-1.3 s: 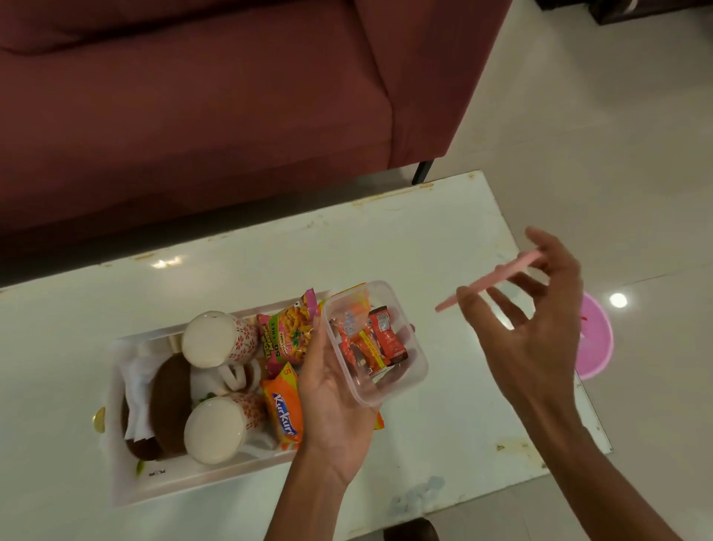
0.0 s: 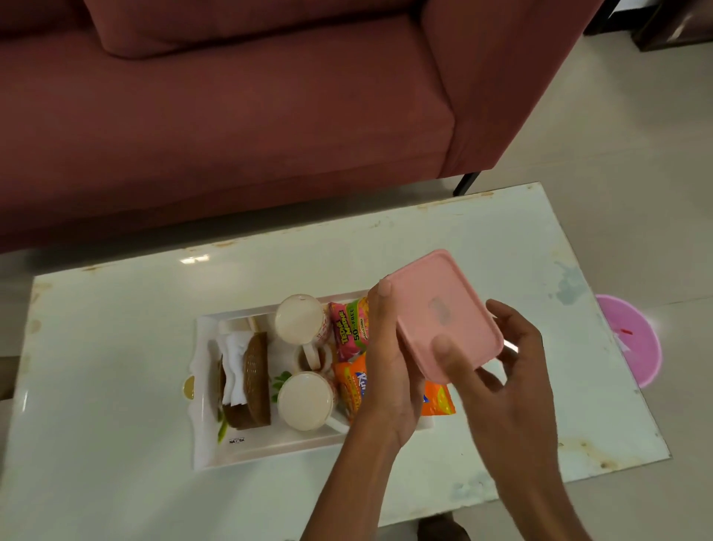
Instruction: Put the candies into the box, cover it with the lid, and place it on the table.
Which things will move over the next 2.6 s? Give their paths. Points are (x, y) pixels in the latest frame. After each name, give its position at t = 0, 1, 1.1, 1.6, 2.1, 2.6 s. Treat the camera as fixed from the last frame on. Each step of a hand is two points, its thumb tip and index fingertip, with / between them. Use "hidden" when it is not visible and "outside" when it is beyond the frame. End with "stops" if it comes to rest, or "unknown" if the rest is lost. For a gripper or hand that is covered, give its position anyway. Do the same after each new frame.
clear plastic candy box: (437, 320) (473, 362) (474, 362) (524, 371) (537, 358) (528, 334)
pink plastic lid: (441, 313) (475, 370) (477, 370) (527, 370) (541, 356) (531, 330)
left hand: (397, 282)/(424, 279) (436, 310)/(435, 341) (440, 315)/(439, 338) (463, 341)/(492, 344) (513, 315)/(504, 318) (528, 327)/(510, 306)
right hand: (444, 348)/(482, 303) (541, 310)/(481, 330) (538, 310)/(483, 335) (571, 316)/(523, 336) (515, 378)/(533, 325) (504, 335)/(528, 331)

